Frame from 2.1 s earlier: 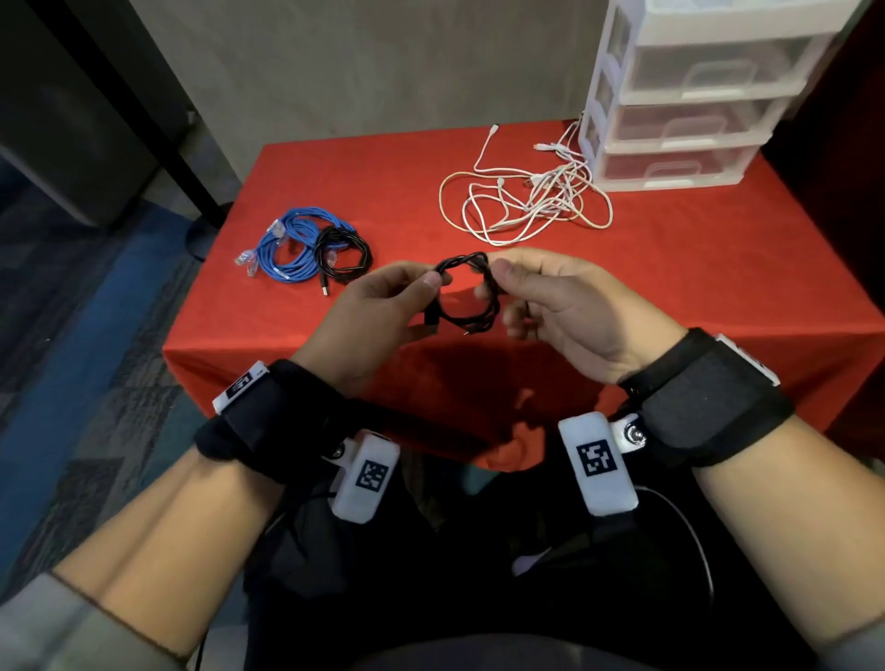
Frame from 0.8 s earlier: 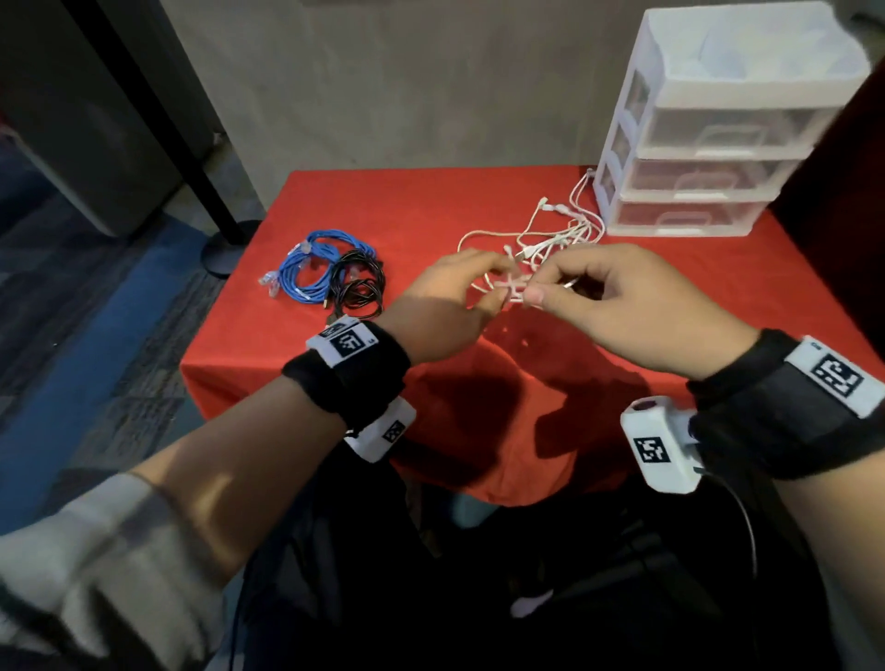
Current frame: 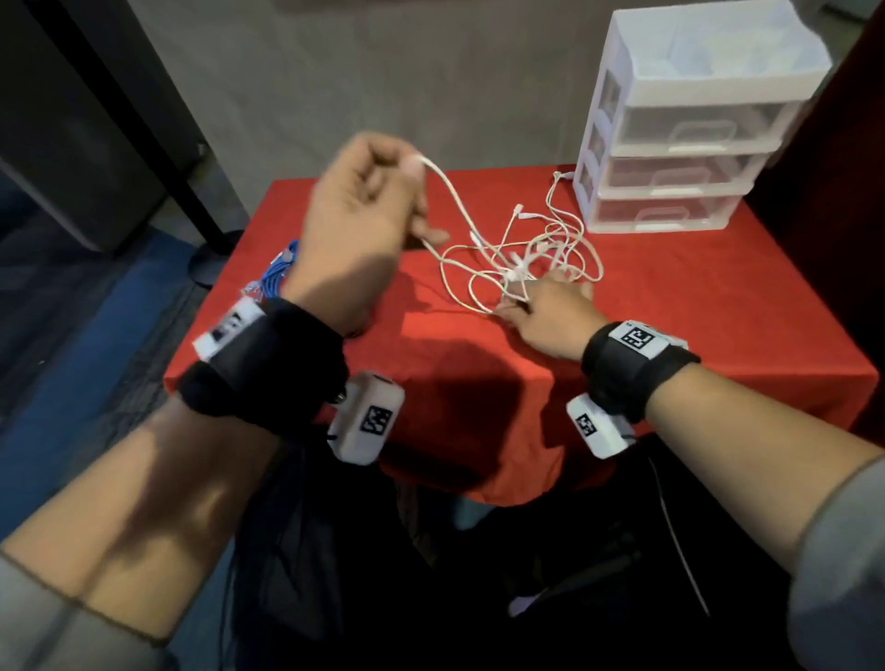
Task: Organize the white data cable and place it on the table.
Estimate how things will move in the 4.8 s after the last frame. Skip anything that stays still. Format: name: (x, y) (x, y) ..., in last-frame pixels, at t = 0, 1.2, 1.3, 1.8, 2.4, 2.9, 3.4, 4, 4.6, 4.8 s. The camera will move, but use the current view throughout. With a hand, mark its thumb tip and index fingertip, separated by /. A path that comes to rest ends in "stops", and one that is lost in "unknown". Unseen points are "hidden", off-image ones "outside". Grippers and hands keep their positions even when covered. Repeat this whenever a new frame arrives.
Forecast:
white USB data cable: (467, 228) (476, 247) (491, 238) (429, 338) (495, 301) (490, 297) (518, 230) (529, 315) (525, 343) (510, 298)
long white data cable: (560, 249) (552, 198) (552, 198) (580, 261) (655, 250) stops
left hand: (415, 166)/(417, 172) (432, 226)/(452, 249) (464, 224)/(478, 267) (377, 209)/(400, 200) (450, 228)/(482, 239) (451, 254)/(445, 216) (408, 204)/(418, 207) (459, 242)/(479, 275) (482, 268)/(505, 273) (461, 244)/(481, 246)
right hand: (499, 305)/(507, 311) (511, 237)/(507, 245) (507, 231)/(505, 238) (601, 232)/(597, 236) (537, 315)/(499, 247) (514, 275)/(524, 300) (528, 244)/(519, 264) (489, 253)/(489, 255) (500, 237)/(502, 253) (486, 241)/(490, 257)

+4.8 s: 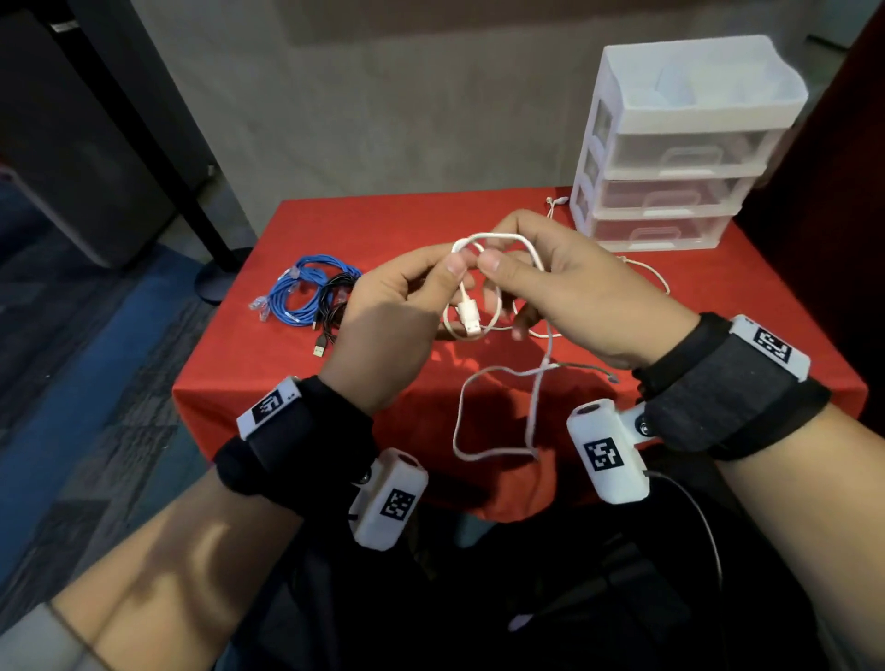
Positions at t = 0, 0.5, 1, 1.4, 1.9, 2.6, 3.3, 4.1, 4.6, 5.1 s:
white USB data cable: (506, 311) (493, 316) (497, 320) (437, 261) (488, 318) (446, 260) (427, 271) (406, 282) (397, 280) (419, 310)
left hand: (460, 262)/(479, 263) (455, 259)/(467, 294) (462, 259)/(494, 281) (379, 206)/(400, 220) (483, 296)/(480, 335) (414, 210)/(416, 223) (499, 308)/(505, 346) (367, 239)/(373, 258) (356, 248)/(360, 253) (401, 242)/(420, 265)
right hand: (483, 258)/(487, 273) (496, 253)/(495, 281) (499, 249)/(497, 285) (504, 315)/(502, 338) (499, 323)/(502, 346) (494, 318)/(496, 358) (495, 323)/(526, 336) (512, 299)/(509, 326) (531, 339)/(548, 343) (478, 403)/(460, 393)

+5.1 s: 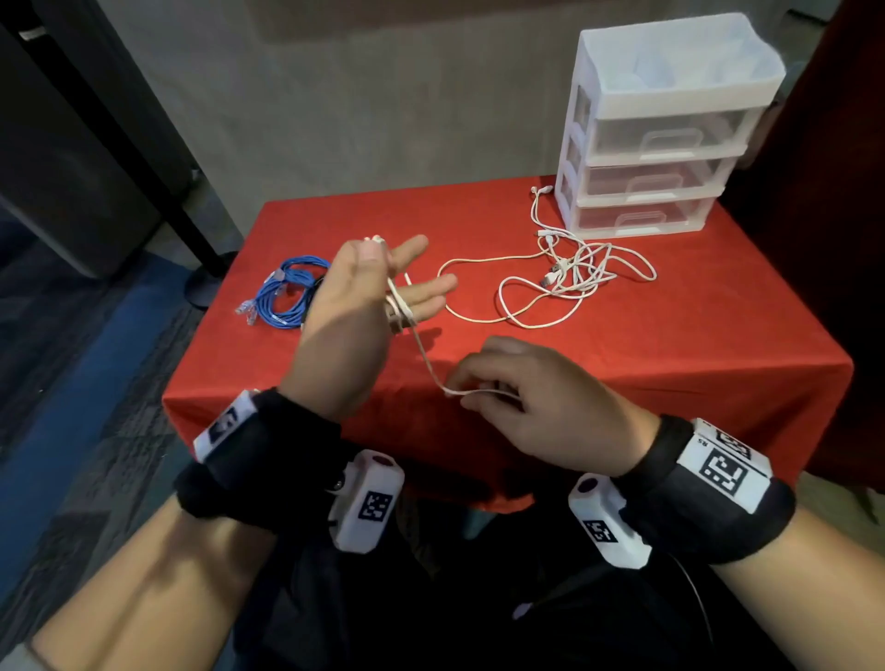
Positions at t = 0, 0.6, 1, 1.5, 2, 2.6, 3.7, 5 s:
white USB data cable: (401, 307) (473, 337) (474, 367) (470, 340) (479, 336) (474, 318) (476, 339) (488, 289)
left hand: (379, 240)/(399, 262) (464, 310)/(465, 357) (465, 313)/(488, 360) (445, 287)/(467, 324) (458, 297)/(463, 342) (454, 288)/(465, 326) (454, 294)/(469, 328) (448, 259)/(472, 290)
right hand: (465, 398)/(447, 389) (496, 347)/(495, 348) (504, 297)/(498, 301) (482, 328)/(468, 334) (489, 344)/(484, 322) (468, 343)/(466, 344) (490, 323)/(471, 321) (509, 307)/(490, 327)

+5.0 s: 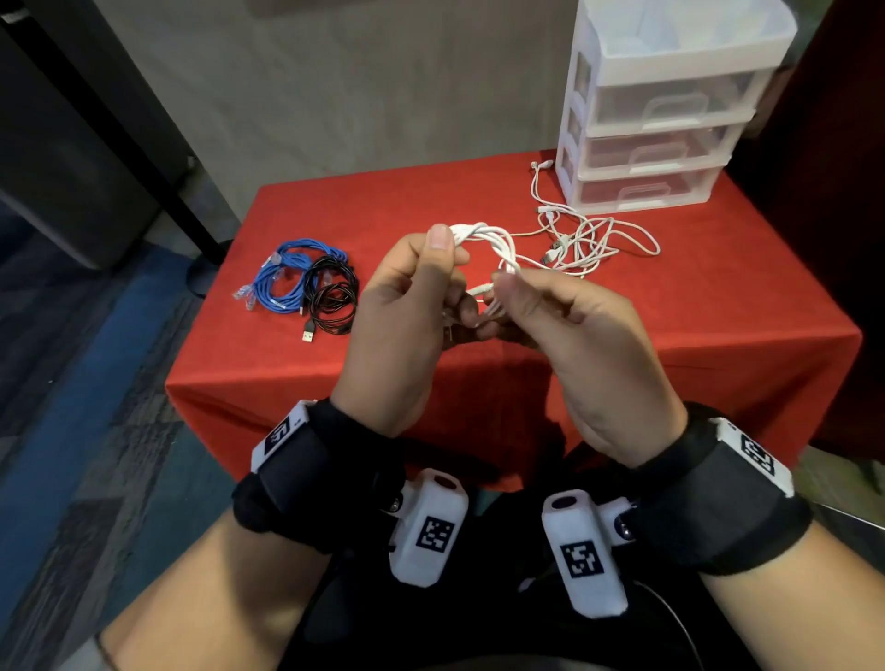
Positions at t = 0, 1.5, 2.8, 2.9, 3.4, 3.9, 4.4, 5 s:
white USB data cable: (484, 263) (469, 322) (453, 317) (456, 312) (452, 304) (456, 327) (458, 345) (457, 342)
left hand: (443, 232)/(468, 264) (449, 296)/(455, 306) (429, 290)/(444, 295) (431, 288)/(446, 292) (425, 285)/(443, 287) (451, 327)/(451, 314) (446, 309)/(464, 318) (465, 305)/(468, 316)
right hand: (506, 281)/(487, 302) (500, 304)/(484, 306) (465, 320)/(454, 306) (468, 319)/(459, 302) (488, 324)/(463, 293) (478, 336)/(454, 326) (465, 336)/(473, 318) (476, 328)/(489, 329)

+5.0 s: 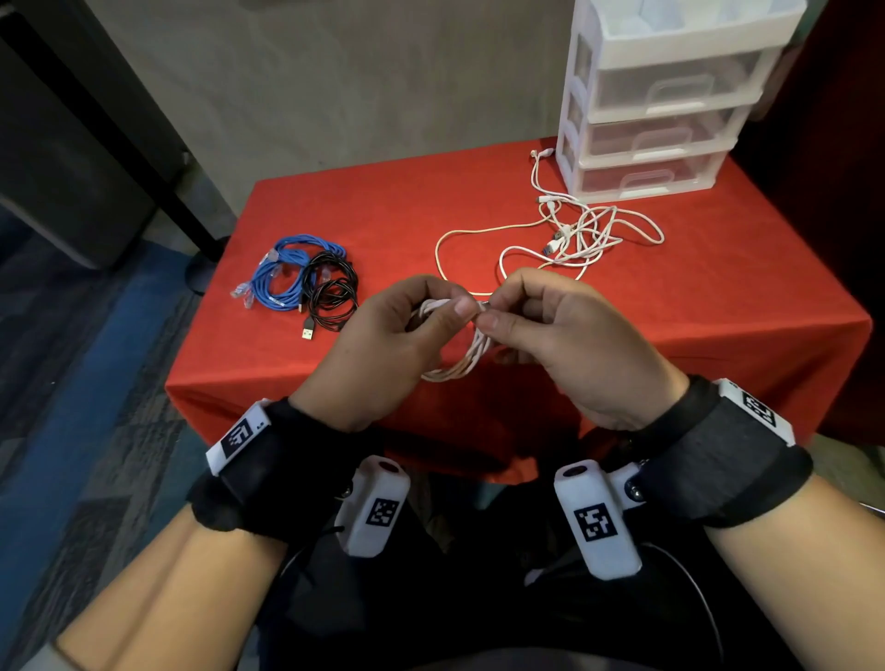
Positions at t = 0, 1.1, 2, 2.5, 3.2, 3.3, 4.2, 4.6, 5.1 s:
white USB data cable: (459, 339) (471, 342) (468, 351) (469, 346) (462, 337) (460, 342) (359, 268) (334, 250) (322, 260)
long white data cable: (582, 232) (582, 232) (582, 232) (582, 232) (582, 232) (582, 232) (582, 232) (582, 232) (552, 244)
left hand: (466, 301)/(469, 311) (476, 299)/(472, 305) (467, 287)/(472, 311) (470, 285)/(463, 287) (438, 314)/(447, 312) (436, 320)/(442, 318) (339, 298)/(312, 259) (342, 262)/(316, 230) (472, 322)/(490, 285)
right hand: (478, 324)/(491, 325) (490, 300)/(509, 314) (508, 299)/(495, 305) (494, 290)/(481, 297) (481, 311)/(480, 309) (475, 317)/(475, 317) (509, 313)/(514, 296) (514, 310)/(518, 292) (505, 291)/(513, 301)

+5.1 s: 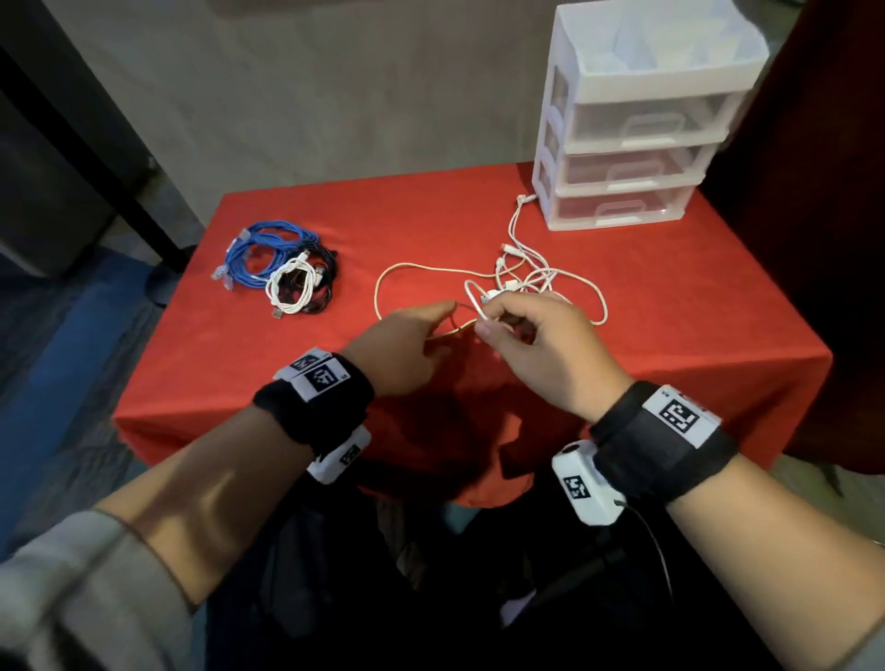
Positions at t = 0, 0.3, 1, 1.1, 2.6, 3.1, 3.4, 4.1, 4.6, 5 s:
thin off-white data cable: (408, 268) (423, 293) (400, 223) (408, 219) (371, 384) (351, 398) (321, 404) (331, 383) (426, 239) (409, 306)
long white data cable: (530, 277) (521, 283) (598, 265) (601, 268) (618, 294) stops
left hand: (448, 351)/(466, 313) (449, 335)/(446, 342) (224, 155)/(254, 190) (209, 158)/(242, 198) (396, 324)/(406, 360) (349, 349)/(364, 381) (311, 370)/(329, 390) (304, 342)/(315, 361) (376, 303)/(350, 260) (446, 323)/(465, 326)
right hand: (482, 324)/(490, 334) (517, 343)/(524, 260) (561, 264)/(577, 277) (561, 258)/(569, 261) (413, 356)/(421, 371) (507, 275)/(492, 270) (507, 255)/(522, 234) (444, 408)/(436, 422) (524, 279)/(509, 294) (511, 282)/(493, 293)

